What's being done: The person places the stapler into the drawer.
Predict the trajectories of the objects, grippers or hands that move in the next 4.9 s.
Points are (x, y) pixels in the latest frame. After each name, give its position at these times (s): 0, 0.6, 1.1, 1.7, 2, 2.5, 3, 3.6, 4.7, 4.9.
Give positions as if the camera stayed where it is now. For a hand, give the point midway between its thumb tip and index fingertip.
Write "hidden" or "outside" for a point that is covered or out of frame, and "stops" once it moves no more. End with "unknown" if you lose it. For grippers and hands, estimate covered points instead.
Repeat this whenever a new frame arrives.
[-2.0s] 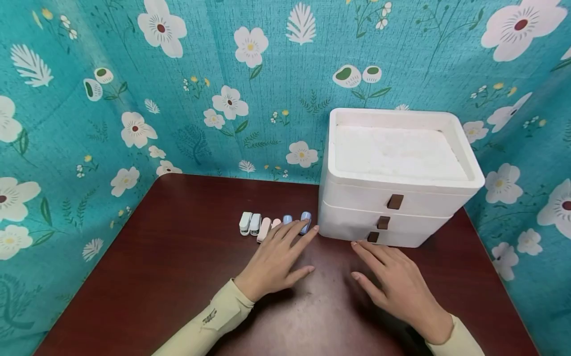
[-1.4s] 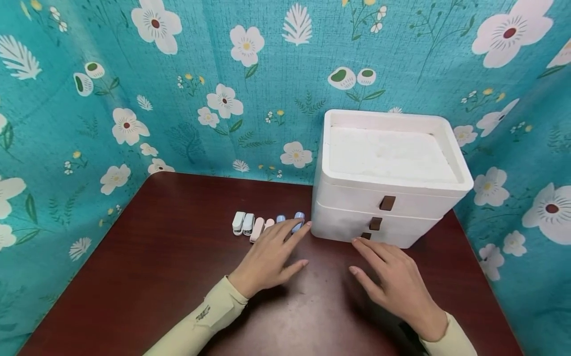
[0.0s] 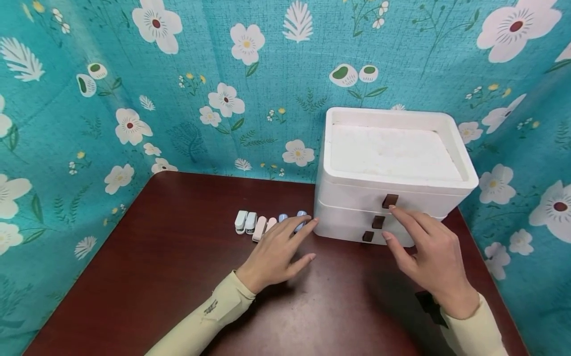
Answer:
left hand: (321, 237) (325, 233) (329, 232) (333, 229) (333, 229) (336, 227) (341, 223) (360, 220) (387, 210) (390, 212)
right hand: (393, 221) (417, 206) (440, 197) (462, 189) (475, 186) (483, 184) (485, 181) stops

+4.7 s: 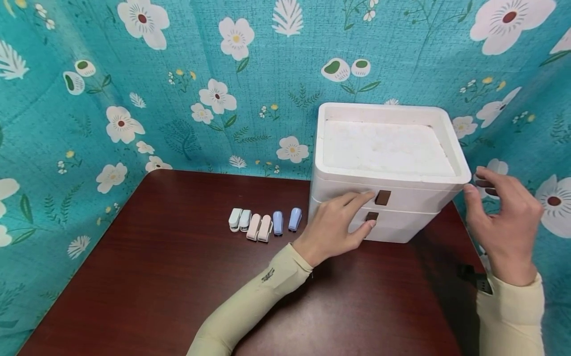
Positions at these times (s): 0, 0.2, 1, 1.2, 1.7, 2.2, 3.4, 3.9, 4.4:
white drawer with brown pull tab: (383, 197) (383, 197) (383, 197) (383, 197) (383, 197) (385, 198) (389, 212) (393, 219) (393, 223)
left hand: (379, 207) (382, 209) (386, 209) (387, 210) (388, 208) (390, 208) (393, 229) (397, 247) (398, 261)

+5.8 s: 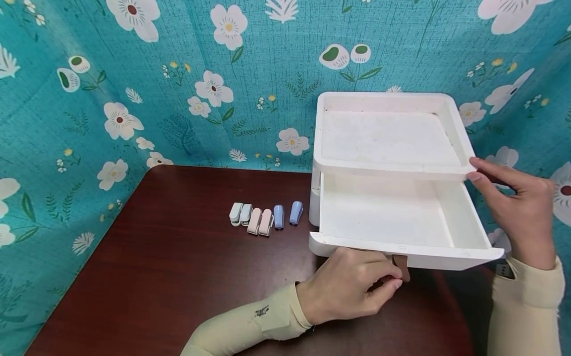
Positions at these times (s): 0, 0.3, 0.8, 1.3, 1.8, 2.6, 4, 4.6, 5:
left hand: (404, 281) (403, 280) (399, 280) (376, 256) (340, 217) (304, 186) (257, 177) (246, 180) (243, 183)

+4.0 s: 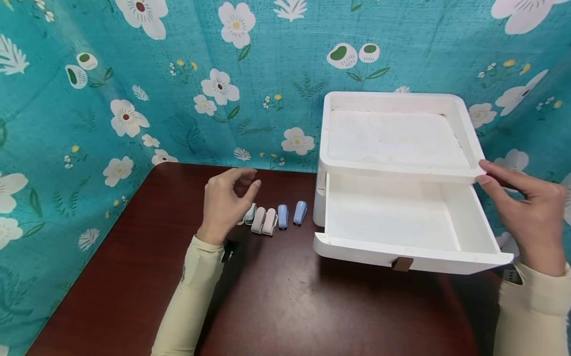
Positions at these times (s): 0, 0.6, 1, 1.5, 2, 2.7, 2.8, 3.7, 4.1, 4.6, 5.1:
small white stapler: (239, 213) (239, 213) (239, 213) (239, 213) (239, 213) (238, 211) (238, 212) (236, 211) (235, 208) (236, 202) (241, 196)
left hand: (263, 176) (251, 180) (248, 182) (245, 192) (245, 199) (243, 206) (243, 206) (240, 208) (237, 204) (240, 197) (247, 194)

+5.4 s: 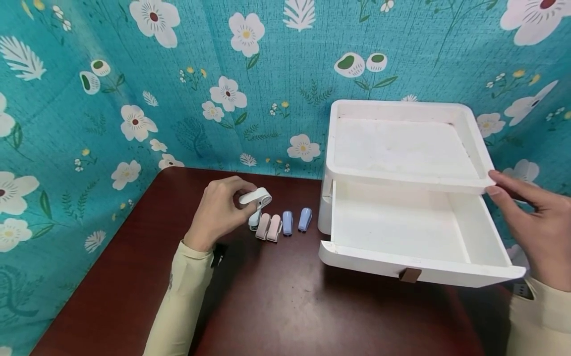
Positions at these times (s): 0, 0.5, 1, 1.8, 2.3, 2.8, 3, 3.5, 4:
small white stapler: (256, 199) (267, 196) (283, 190) (309, 177) (335, 166) (369, 159) (388, 163) (435, 172) (457, 194)
left hand: (259, 196) (271, 193) (287, 186) (314, 171) (341, 161) (376, 150) (397, 153) (446, 163) (466, 190)

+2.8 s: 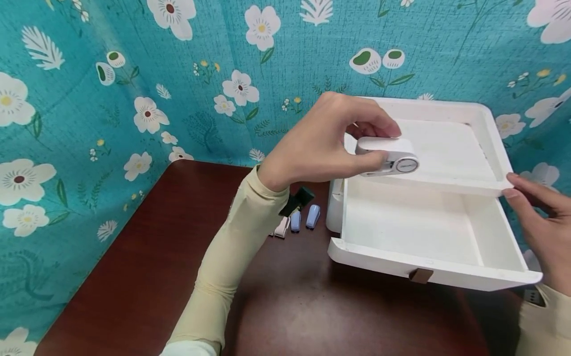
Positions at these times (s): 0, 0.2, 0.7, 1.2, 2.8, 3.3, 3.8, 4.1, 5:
small white stapler: (389, 156) (408, 162) (456, 172) (477, 196) (448, 240) (446, 240) (455, 239) (456, 239) (459, 231)
left hand: (395, 148) (417, 152) (467, 163) (486, 192) (466, 232) (472, 236) (482, 236) (483, 237) (525, 216)

